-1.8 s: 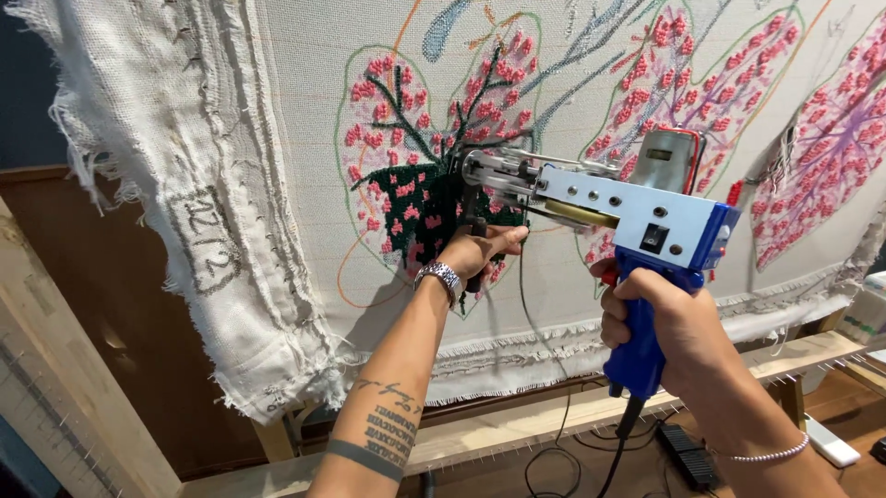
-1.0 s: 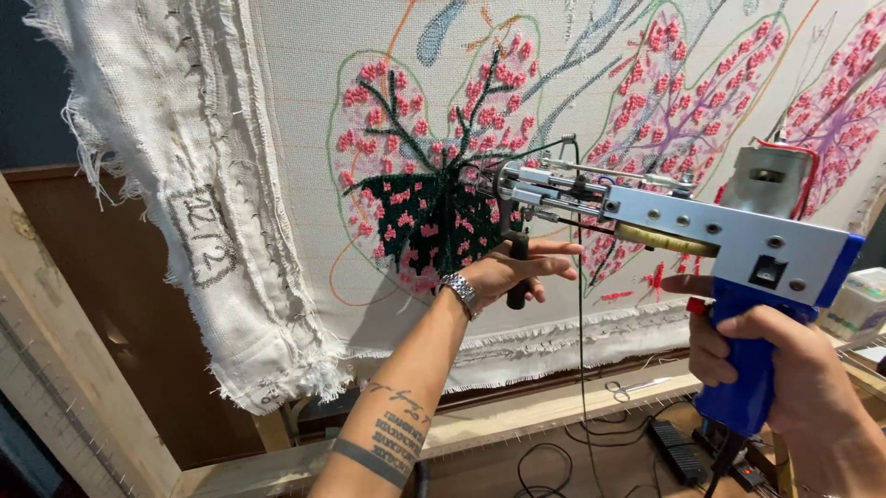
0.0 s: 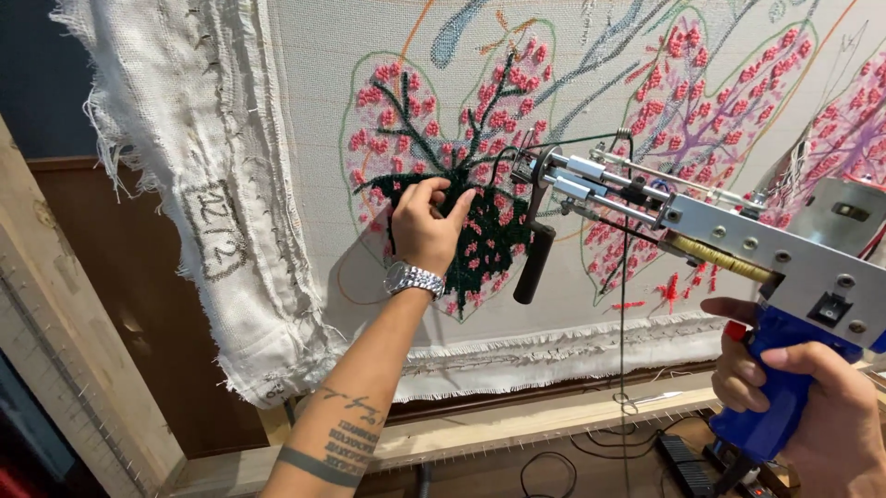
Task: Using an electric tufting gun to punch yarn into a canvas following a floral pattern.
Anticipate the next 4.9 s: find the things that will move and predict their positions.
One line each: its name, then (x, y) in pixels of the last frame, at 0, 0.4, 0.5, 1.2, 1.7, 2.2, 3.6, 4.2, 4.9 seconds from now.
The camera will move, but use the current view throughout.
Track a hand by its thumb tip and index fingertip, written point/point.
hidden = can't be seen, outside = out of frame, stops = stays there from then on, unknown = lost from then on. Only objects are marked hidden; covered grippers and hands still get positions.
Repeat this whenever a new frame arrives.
blue and silver tufting gun: (773, 257) (775, 274) (770, 278) (778, 293) (775, 285) (767, 282) (767, 284) (779, 290) (776, 295)
dark green yarn strand: (624, 284) (622, 293) (618, 295) (622, 301) (618, 296) (607, 302) (573, 317) (568, 325) (586, 320)
left hand: (469, 190)/(445, 187) (462, 184)/(455, 184) (458, 189)/(453, 191) (466, 210)/(451, 181) (530, 259)/(520, 271) (576, 293)/(600, 270) (586, 308)/(592, 317) (581, 321)/(588, 329) (597, 317)/(606, 303)
right hand: (781, 360)/(708, 314) (777, 379)/(714, 335) (770, 379)/(708, 341) (784, 399)/(712, 344) (783, 389)/(714, 337) (782, 378)/(706, 336) (788, 373)/(717, 342) (801, 381)/(730, 347) (800, 388)/(732, 349)

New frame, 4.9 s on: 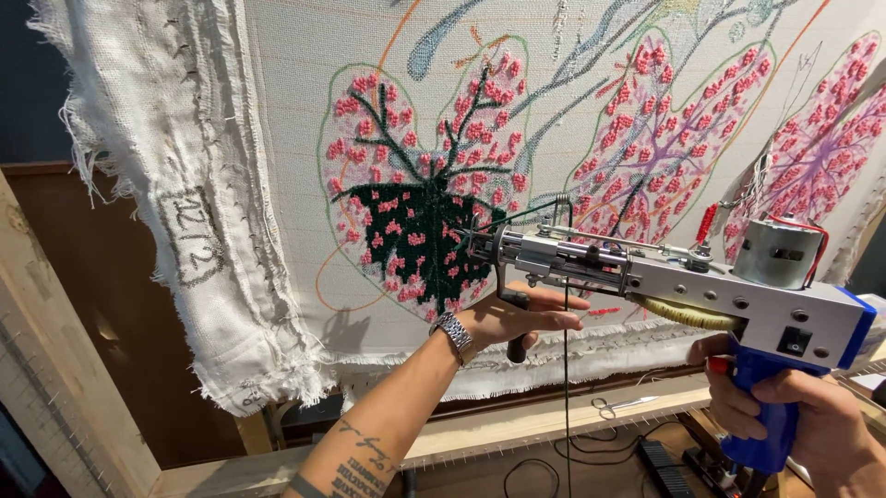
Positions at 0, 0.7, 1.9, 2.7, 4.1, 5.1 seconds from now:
blue and silver tufting gun: (745, 302) (732, 282) (602, 258) (645, 261) (578, 262) (587, 265)
dark green yarn strand: (566, 326) (557, 304) (515, 284) (540, 292) (512, 289) (532, 296)
left hand: (576, 324)/(585, 310) (559, 274)/(575, 282) (493, 235)/(493, 249) (505, 250)/(476, 251) (460, 233)/(434, 227) (466, 225)/(438, 222)
right hand: (768, 392)/(706, 355) (745, 369)/(694, 344) (581, 340)/(564, 302) (626, 347)/(604, 324) (547, 338)/(539, 318) (552, 334)/(547, 320)

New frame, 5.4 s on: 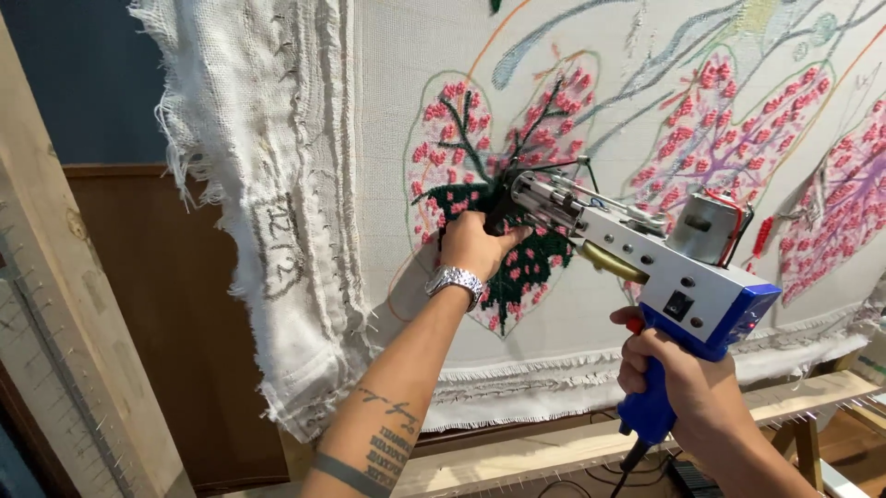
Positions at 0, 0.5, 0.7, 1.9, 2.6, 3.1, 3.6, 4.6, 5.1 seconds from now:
blue and silver tufting gun: (662, 268) (759, 264) (783, 270) (804, 300) (808, 281) (776, 267) (762, 250) (699, 233) (678, 239)
dark green yarn strand: (615, 311) (638, 292) (656, 295) (643, 311) (607, 319) (627, 302) (621, 294) (608, 281) (604, 279)
left hand: (531, 232)/(498, 225) (587, 242)/(594, 250) (597, 251)/(621, 249) (510, 219)/(504, 229) (611, 297)/(624, 309) (603, 270)/(613, 274) (600, 258)/(603, 267) (569, 238)/(557, 263) (563, 232)/(558, 254)
right hand: (636, 336)/(630, 294) (754, 360)/(721, 319) (772, 367)/(739, 333) (807, 404)/(756, 350) (831, 392)/(751, 342) (792, 358)/(746, 341) (773, 345)/(715, 314) (694, 321)/(656, 293) (669, 323)/(648, 304)

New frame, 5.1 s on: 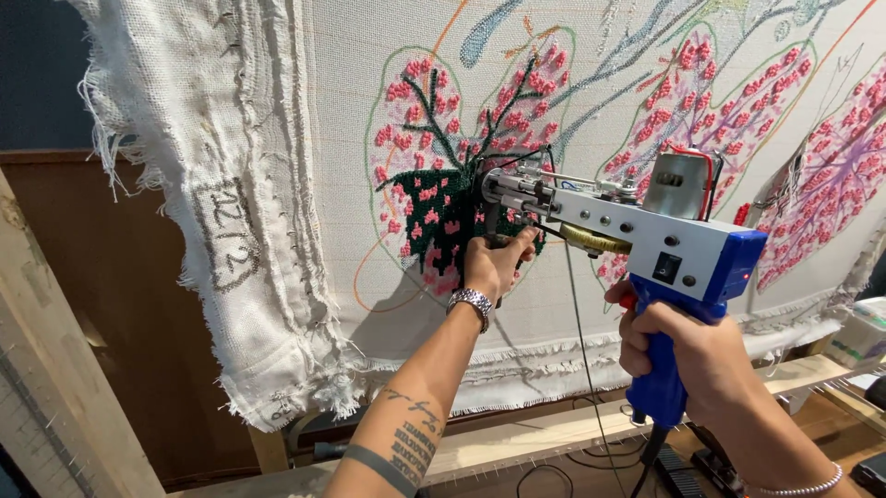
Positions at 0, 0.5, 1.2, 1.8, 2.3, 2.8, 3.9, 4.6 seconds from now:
blue and silver tufting gun: (645, 235) (645, 221) (729, 248) (746, 259) (717, 248) (656, 242) (672, 232) (778, 257)
dark green yarn strand: (572, 277) (582, 274) (584, 284) (584, 295) (575, 291) (562, 280) (565, 275) (594, 282)
left hand: (535, 229)/(530, 251) (535, 220)/(525, 242) (567, 248)/(584, 243) (595, 284)/(599, 293) (582, 278)/(586, 282) (557, 241)/(559, 248) (550, 231)/(553, 238) (589, 257)/(608, 264)
right hand: (635, 319)/(615, 301) (637, 306)/(620, 292) (742, 346)/(698, 308) (767, 361)/(711, 311) (733, 341)/(707, 330) (655, 329)/(627, 295) (674, 326)/(640, 290) (786, 362)/(725, 314)

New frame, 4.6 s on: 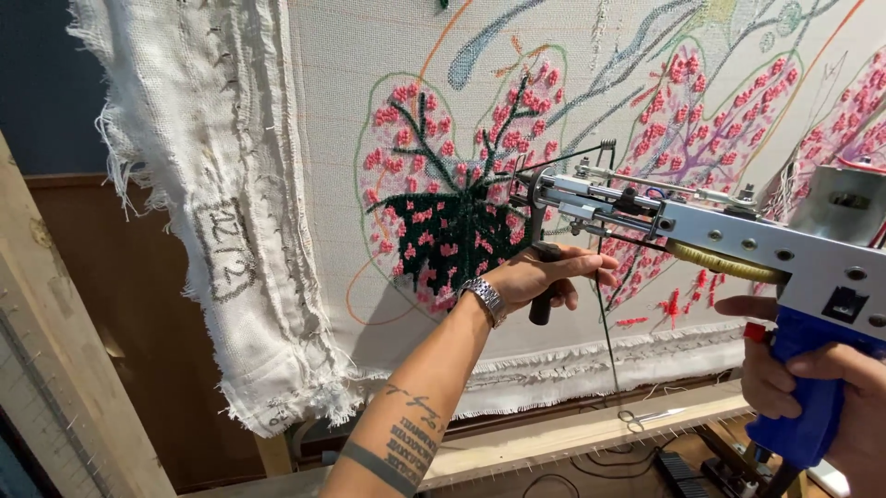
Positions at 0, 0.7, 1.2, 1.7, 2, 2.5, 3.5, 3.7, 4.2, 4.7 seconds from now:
blue and silver tufting gun: (789, 259) (662, 313) (629, 322) (623, 331) (637, 330) (680, 312) (695, 323) (698, 323) (703, 306) (709, 315)
dark green yarn strand: (599, 284) (530, 400) (518, 410) (515, 407) (521, 402) (548, 395) (612, 267) (577, 417) (586, 393) (579, 384)
left hand: (594, 259)/(613, 265) (527, 349)/(546, 351) (510, 361)/(523, 361) (510, 360)/(524, 363) (516, 354)/(533, 362) (547, 334)/(563, 337) (581, 349)/(588, 357) (580, 352)/(583, 354) (578, 338)/(590, 349) (574, 327)/(583, 338)
right hand: (798, 366)/(736, 316) (718, 330)/(715, 292) (485, 265)/(499, 194) (478, 255)/(491, 182) (514, 263)/(504, 200) (609, 246)/(614, 223) (661, 267)/(680, 280) (694, 241)/(701, 253) (795, 309)/(728, 328) (764, 347)/(710, 368)

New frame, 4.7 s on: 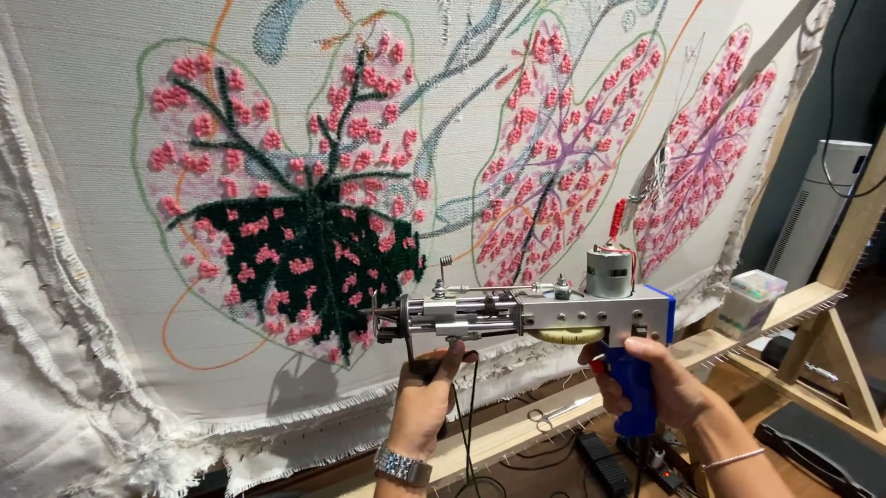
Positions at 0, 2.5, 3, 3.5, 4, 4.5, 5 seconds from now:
blue and silver tufting gun: (584, 314) (609, 393) (611, 393) (615, 389) (603, 364) (587, 348) (593, 347)
dark green yarn strand: (471, 408) (495, 428) (496, 430) (507, 432) (503, 433) (472, 465) (474, 458)
left hand: (459, 347)/(473, 356) (482, 363)/(485, 377) (484, 367)/(486, 373) (494, 366)/(498, 379) (500, 365)/(489, 379) (470, 382)/(463, 375) (478, 375)/(475, 375)

